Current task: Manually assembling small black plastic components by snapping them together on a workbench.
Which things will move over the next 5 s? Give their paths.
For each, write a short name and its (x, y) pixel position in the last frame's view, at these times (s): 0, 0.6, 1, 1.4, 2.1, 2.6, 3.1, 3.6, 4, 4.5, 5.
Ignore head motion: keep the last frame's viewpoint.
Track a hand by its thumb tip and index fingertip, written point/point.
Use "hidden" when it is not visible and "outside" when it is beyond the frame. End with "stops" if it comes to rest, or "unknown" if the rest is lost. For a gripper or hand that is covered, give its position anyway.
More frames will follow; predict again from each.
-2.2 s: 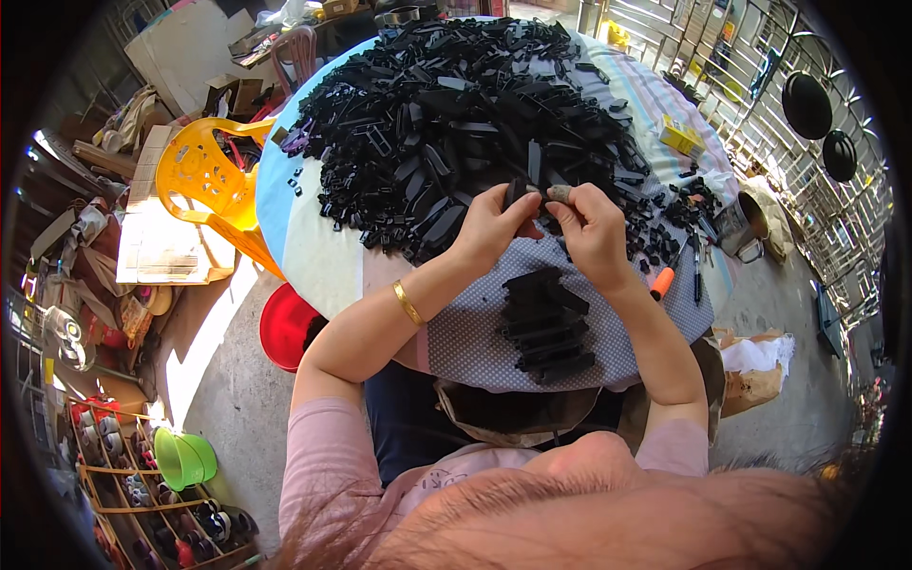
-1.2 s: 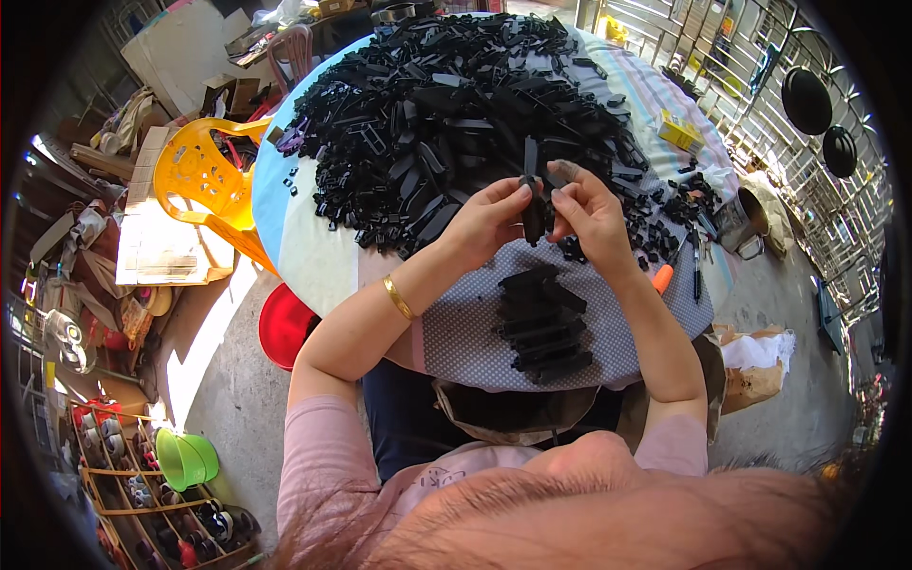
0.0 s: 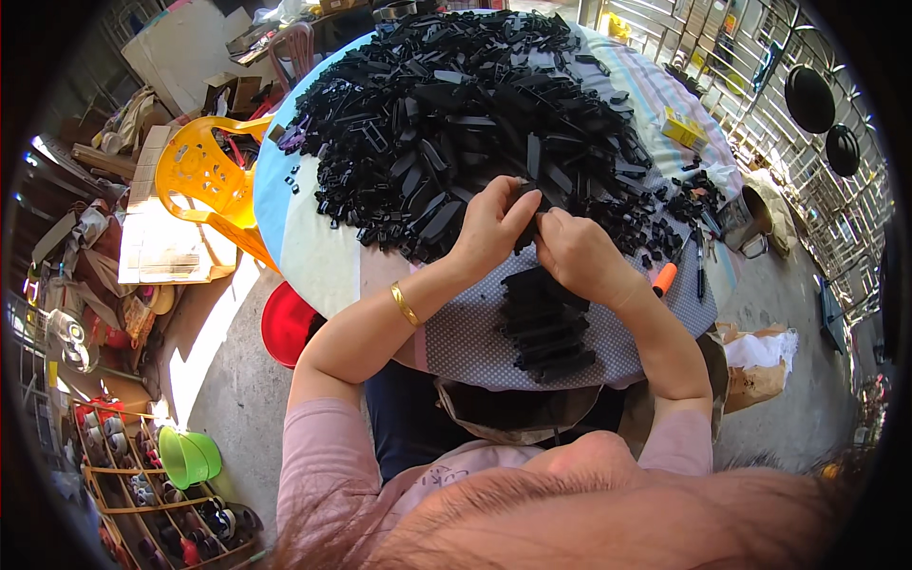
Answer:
black plastic hair clip: (529, 218) (555, 269) (532, 275) stops
black plastic hair clip: hidden hidden hidden hidden (516, 197) (525, 210) (547, 220) (537, 212) (537, 221) stops
left hand: (531, 195)/(528, 194) (566, 287)/(562, 247) (506, 218)/(496, 200) (457, 208)/(475, 198) (517, 183)/(527, 174) (526, 198)/(537, 190) (554, 232)/(558, 200) (529, 191)/(549, 195) (542, 208)/(551, 201) (531, 201)/(542, 207) (534, 211)/(528, 220)
right hand: (536, 241)/(545, 236) (583, 218)/(584, 207) (580, 236)/(584, 222) (561, 228)/(575, 224) (573, 190)/(560, 177) (564, 207)/(554, 194) (559, 219)/(554, 213) (572, 192)/(576, 185) (563, 209)/(571, 207) (548, 211)/(556, 208) (544, 228)/(552, 229)

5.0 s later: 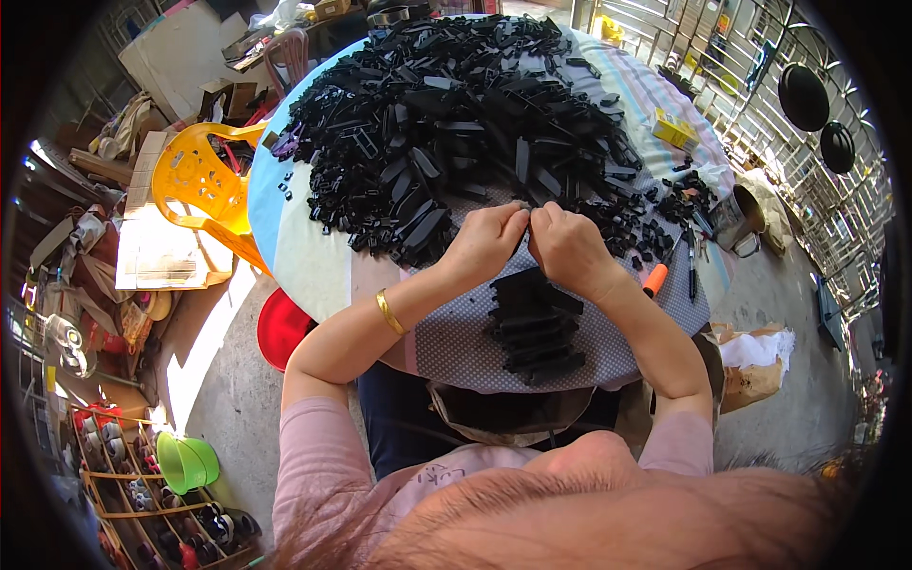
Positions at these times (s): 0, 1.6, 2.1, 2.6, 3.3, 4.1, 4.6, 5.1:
black plastic hair clip: (523, 228) (525, 211) (522, 213) (517, 215) (550, 272) (475, 289) stops
left hand: (523, 214)/(518, 224) (512, 189)/(524, 188) (513, 191)/(521, 188) (519, 202)/(510, 196) (558, 293)/(564, 266) (448, 224)/(453, 201) (463, 256)/(478, 220) (437, 247)/(449, 204)
right hand: (533, 231)/(541, 232) (546, 205)/(538, 185) (541, 206)/(550, 204) (529, 236)/(538, 231) (610, 213)/(606, 202) (571, 204)/(567, 193) (536, 221)/(537, 208) (515, 287)/(506, 276)

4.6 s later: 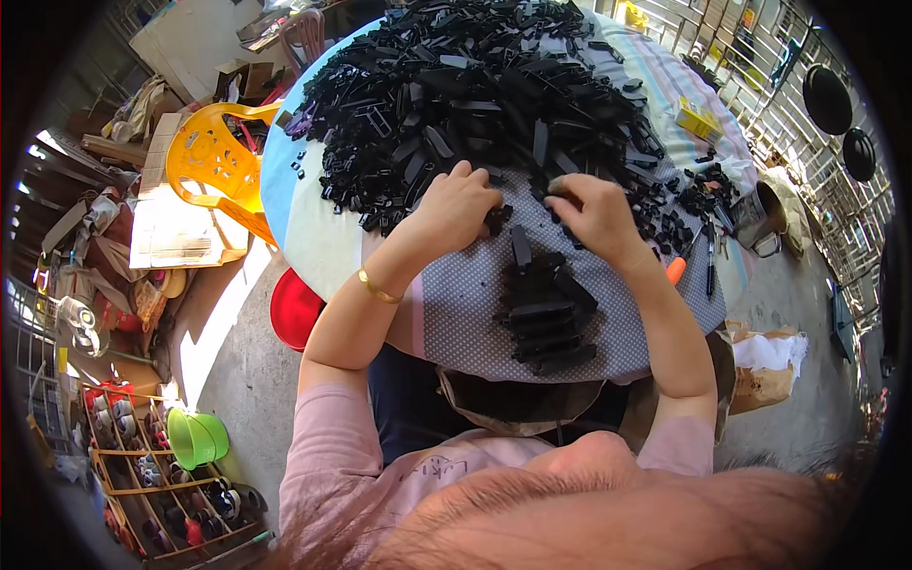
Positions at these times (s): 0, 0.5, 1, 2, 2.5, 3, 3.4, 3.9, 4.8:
black plastic hair clip: hidden (463, 202) (514, 178) (528, 190) (539, 201) (539, 204) (544, 199) (541, 202) (501, 175)
left hand: (476, 239)/(493, 202) (450, 229)/(463, 185) (510, 196)/(508, 170) (529, 179)/(545, 162) (539, 189)/(551, 174) (541, 191)/(553, 176) (541, 195)/(537, 199) (538, 198)/(530, 203) (498, 145)/(518, 139)
right hand: (552, 206)/(554, 193) (528, 273)/(519, 262) (554, 186)/(551, 182) (573, 176)/(568, 163) (563, 180)/(558, 166) (565, 185)/(569, 183) (557, 209)/(565, 210) (545, 214)/(555, 216) (531, 202)/(524, 189)

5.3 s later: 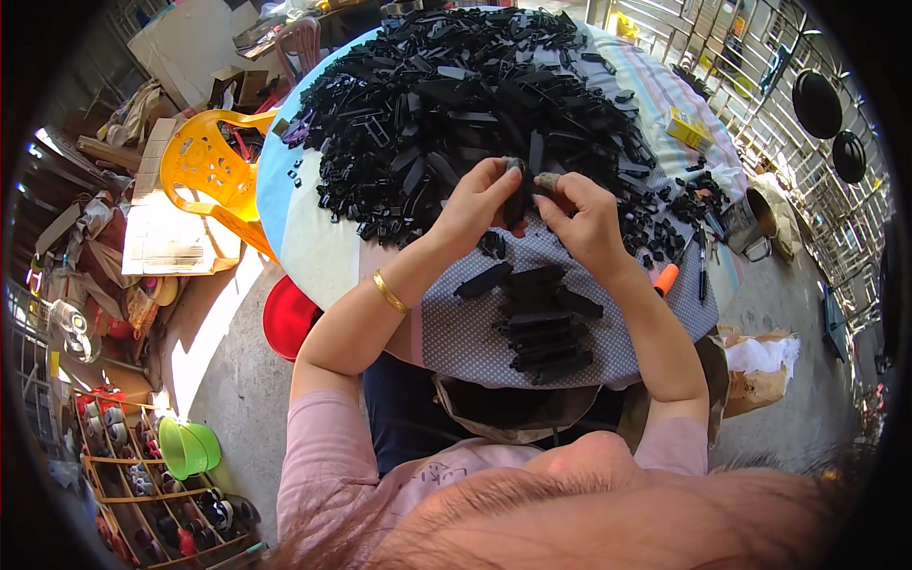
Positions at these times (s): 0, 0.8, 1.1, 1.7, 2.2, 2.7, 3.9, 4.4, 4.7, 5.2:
black plastic hair clip: (516, 197) (520, 200) (508, 189) (524, 237) (536, 276) stops
black plastic hair clip: hidden hidden hidden hidden (499, 183) (527, 199) (541, 208) (523, 207) (500, 180) (506, 186)
left hand: (510, 167)/(521, 171) (526, 185)/(518, 178) (518, 177)/(504, 167) (556, 276)/(554, 275) (510, 191)/(513, 175) (524, 183)/(541, 194) (539, 209)/(535, 211) (532, 186)/(532, 220) (501, 152)/(522, 163) (501, 159)/(522, 168)
right hand: (541, 200)/(543, 185) (531, 226)/(540, 221) (522, 233)/(526, 221) (532, 238)/(534, 227) (566, 176)/(563, 175) (560, 176)/(561, 168) (547, 223)/(554, 224) (533, 212)/(532, 192) (518, 221)/(509, 199) (553, 183)/(540, 177)

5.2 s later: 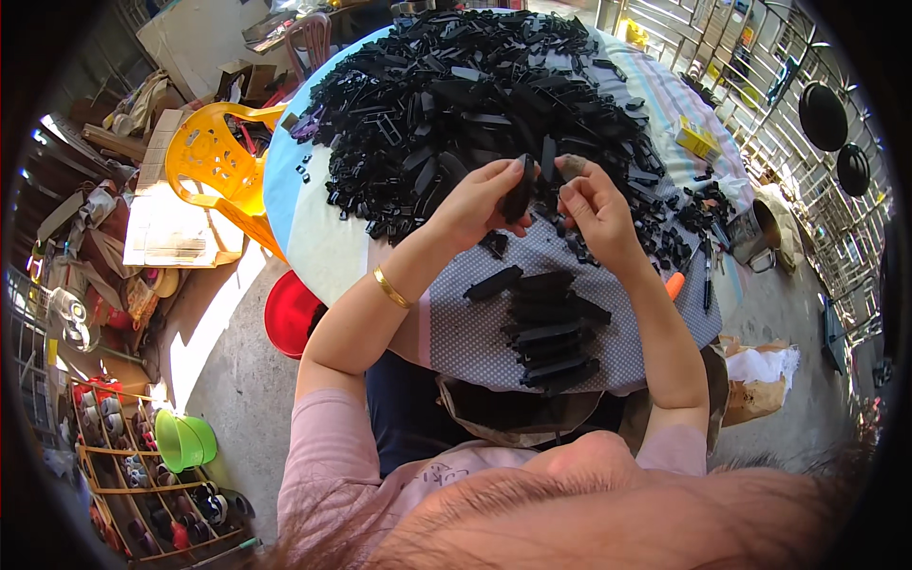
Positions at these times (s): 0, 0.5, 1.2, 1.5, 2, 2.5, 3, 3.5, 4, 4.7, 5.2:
black plastic hair clip: (517, 190) (534, 203) (531, 205) (529, 195) (538, 238) (546, 281) stops
black plastic hair clip: hidden hidden hidden hidden hidden (524, 184) (535, 176) (543, 212) (547, 218) (544, 209) (526, 215)
left hand: (513, 162)/(534, 172) (529, 174)/(541, 186) (538, 189)/(527, 188) (542, 188)/(534, 175) (499, 245)/(511, 225) (513, 194)/(516, 189) (528, 184)/(538, 164) (544, 193)/(561, 184) (544, 198)/(545, 196) (544, 197)/(543, 200) (541, 187)/(556, 174)
right hand: (565, 188)/(552, 181) (553, 200)/(548, 187) (539, 236)/(551, 236) (539, 232)/(538, 224) (513, 252)/(517, 236) (554, 199)/(557, 188) (558, 197)/(565, 189) (567, 196)/(574, 191) (556, 221)/(565, 223) (545, 219)/(556, 221) (539, 211)/(539, 191)

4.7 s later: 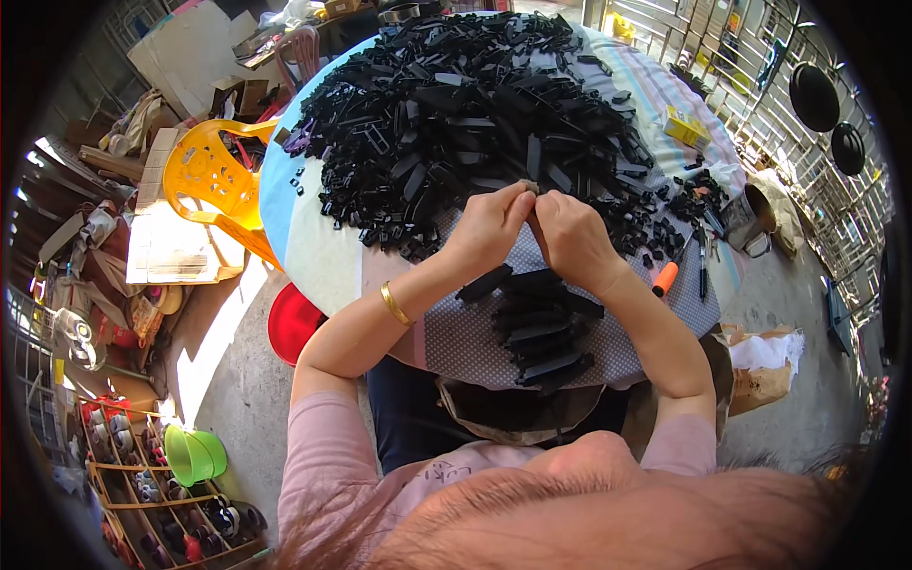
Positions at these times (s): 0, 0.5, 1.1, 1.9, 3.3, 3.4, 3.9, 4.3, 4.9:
black plastic hair clip: (532, 208) (514, 214) (496, 185) (527, 206) (505, 198) (505, 199) (544, 282) stops
black plastic hair clip: hidden hidden hidden hidden hidden hidden hidden (516, 179) (529, 198)
slotted black plastic piece: hidden hidden hidden hidden hidden hidden (569, 156) (546, 197) (542, 201)
left hand: (529, 195)/(529, 198) (524, 186)/(540, 172) (490, 156)/(509, 159) (515, 178)/(534, 184) (513, 181)/(506, 177) (511, 181)/(504, 176) (565, 267)/(564, 260) (520, 184)/(528, 177) (528, 194)/(542, 187)
right hand: (532, 218)/(543, 219) (524, 210)/(524, 190) (521, 232)/(510, 214) (544, 198)/(536, 182) (527, 244)/(530, 233) (531, 239)/(531, 228) (581, 173)/(585, 159) (557, 199)/(560, 193) (570, 192)/(569, 181)

